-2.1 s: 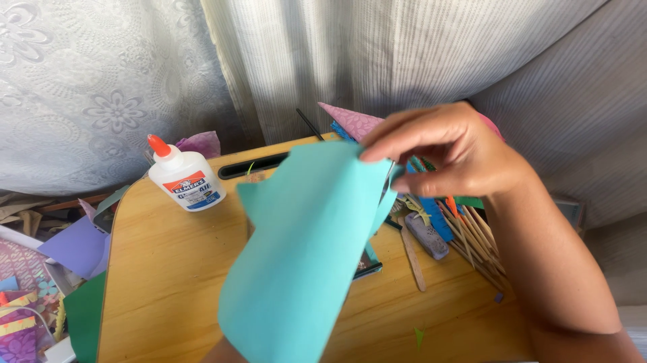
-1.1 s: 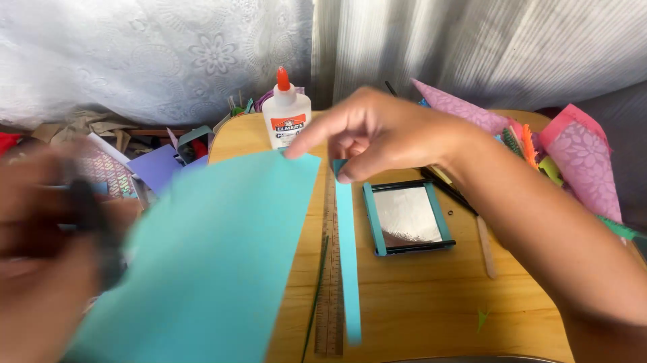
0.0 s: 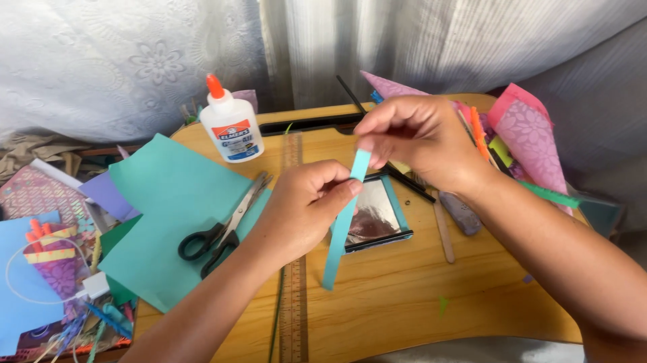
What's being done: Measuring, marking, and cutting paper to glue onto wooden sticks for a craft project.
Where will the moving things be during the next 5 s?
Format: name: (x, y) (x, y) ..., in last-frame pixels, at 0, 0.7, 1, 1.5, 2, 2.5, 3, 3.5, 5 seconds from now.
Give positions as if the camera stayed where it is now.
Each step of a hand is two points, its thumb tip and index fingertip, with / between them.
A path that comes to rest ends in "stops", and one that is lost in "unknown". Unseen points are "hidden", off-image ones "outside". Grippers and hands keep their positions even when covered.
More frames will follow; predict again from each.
narrow teal paper strip: (343, 220) (354, 232) (382, 240) (511, 215) (505, 225) (488, 226) (428, 222) (425, 230) (438, 211)
wooden popsicle stick: (444, 231) (444, 231) (444, 231) (462, 267) (449, 229) (432, 180) (384, 180) (379, 191) (385, 145)
left hand: (350, 184)/(357, 193) (365, 194)/(370, 197) (396, 206)/(397, 201) (438, 261)/(429, 253) (467, 247)/(458, 251) (431, 174)/(432, 170) (243, 74)/(206, 55) (367, 181)/(368, 151) (257, 145)/(239, 128)
right hand: (362, 147)/(358, 128) (433, 218)/(429, 209) (431, 209)/(419, 198) (520, 154)/(522, 167) (508, 162)/(515, 161) (456, 161)/(440, 155) (383, 176)/(380, 148) (373, 191)/(379, 183) (390, 158)/(379, 154)

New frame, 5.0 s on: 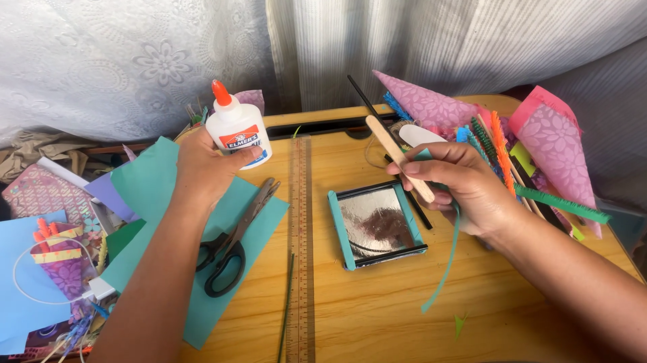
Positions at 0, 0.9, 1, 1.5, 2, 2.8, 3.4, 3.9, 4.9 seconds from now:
narrow teal paper strip: (456, 232) (442, 219) (444, 218) (437, 232) (433, 234) (436, 236) (436, 234) (433, 235) (438, 234)
wooden popsicle stick: (399, 158) (393, 162) (396, 160) (389, 167) (386, 171) (388, 173) (387, 172) (384, 175) (391, 169)
Elmer's glue bottle: (239, 132) (244, 51) (233, 33) (218, 40) (285, 42) (301, 50) (301, 49) (302, 51) (300, 34)
left hand: (263, 152)/(244, 134) (260, 106)/(219, 61) (259, 74)/(213, 30) (186, 9)/(208, 20) (322, 62)/(288, 44) (340, 73)/(300, 46) (341, 73)/(301, 49) (345, 71)/(303, 50) (307, 82)/(284, 34)
right hand: (405, 172)/(393, 167) (399, 171)/(391, 168) (400, 170)/(392, 167) (396, 177)/(390, 170) (392, 182)/(383, 171) (391, 183)/(384, 174) (391, 183)/(383, 175) (389, 186)/(383, 177) (397, 179)/(389, 169)

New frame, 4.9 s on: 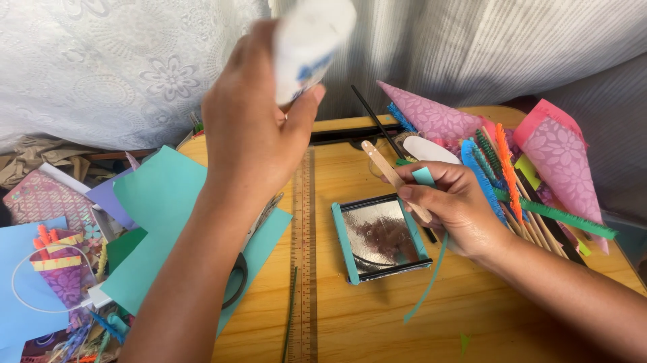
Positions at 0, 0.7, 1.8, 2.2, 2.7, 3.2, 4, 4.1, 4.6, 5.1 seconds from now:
narrow teal paper strip: (444, 247) (485, 268) (482, 279) (473, 292) (437, 254) (439, 269) (421, 272) (420, 274) (416, 275) (417, 279)
wooden popsicle stick: (396, 180) (436, 193) (434, 201) (423, 211) (355, 216) (388, 238) (382, 236) (382, 236) stops
Elmer's glue bottle: (308, 48) (326, 116) (349, 134) stops
left hand: (314, 95)/(292, 48) (321, 136)/(336, 136) (381, 203)/(386, 205) (422, 207)/(424, 205) (358, 216)/(366, 217) (386, 249)/(386, 252) (379, 246)/(382, 242) (379, 247)/(383, 238) (378, 249)/(382, 221) (381, 251)/(391, 207)
right hand: (402, 191)/(393, 181) (444, 208)/(437, 197) (440, 219)/(434, 212) (422, 230)/(418, 224) (419, 196)/(390, 191) (402, 212)/(394, 193) (404, 226)/(401, 193) (404, 227)/(401, 193) (407, 226)/(404, 192) (414, 219)/(404, 192)

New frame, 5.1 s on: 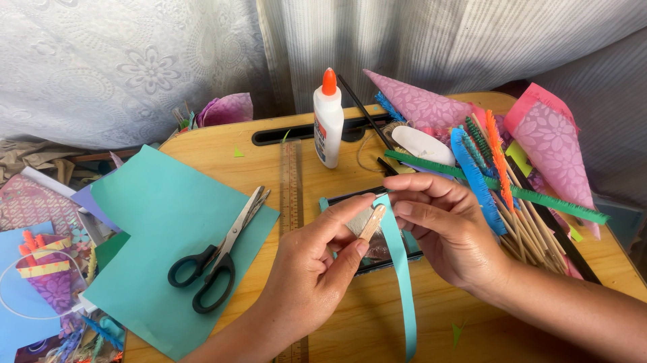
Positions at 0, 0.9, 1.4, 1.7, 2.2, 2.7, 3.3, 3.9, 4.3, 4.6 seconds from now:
narrow teal paper strip: (402, 270) (399, 274) (399, 277) (401, 279) (412, 282) (408, 283) (401, 280) (401, 278) (401, 275) (422, 279)
wooden popsicle stick: (367, 233) (369, 232) (370, 238) (370, 240) (373, 239) (371, 239) (370, 238) (370, 239) (373, 238) (378, 244)
left hand: (364, 244)/(374, 198) (358, 242)/(378, 208) (358, 245)/(380, 212) (357, 246)/(382, 218) (360, 249)/(382, 215) (360, 247)/(382, 215) (362, 248)/(380, 218) (363, 252)/(365, 215) (366, 250)/(382, 220) (359, 253)/(387, 224)
right hand: (399, 209)/(388, 182) (397, 214)/(391, 180) (394, 213)/(391, 178) (394, 214)/(390, 178) (396, 217)/(385, 176) (399, 213)/(385, 171) (405, 214)/(389, 165) (418, 209)/(392, 189) (406, 213)/(397, 156) (399, 212)/(376, 158)

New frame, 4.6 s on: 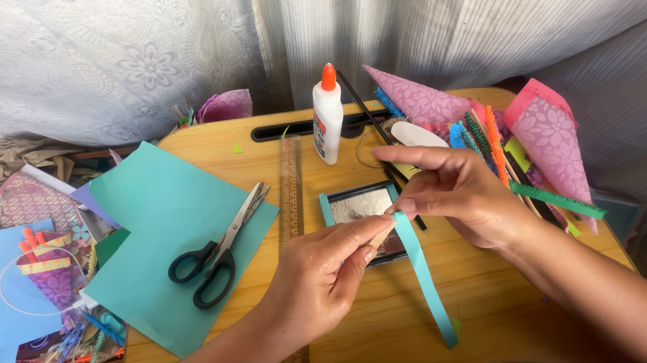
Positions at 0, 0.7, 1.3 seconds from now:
narrow teal paper strip: (423, 274) (425, 276) (409, 287)
left hand: (359, 248)/(388, 220) (362, 247)/(387, 223) (359, 243)/(364, 213)
right hand: (399, 208)/(377, 154) (397, 215)/(382, 144) (407, 221)/(390, 147)

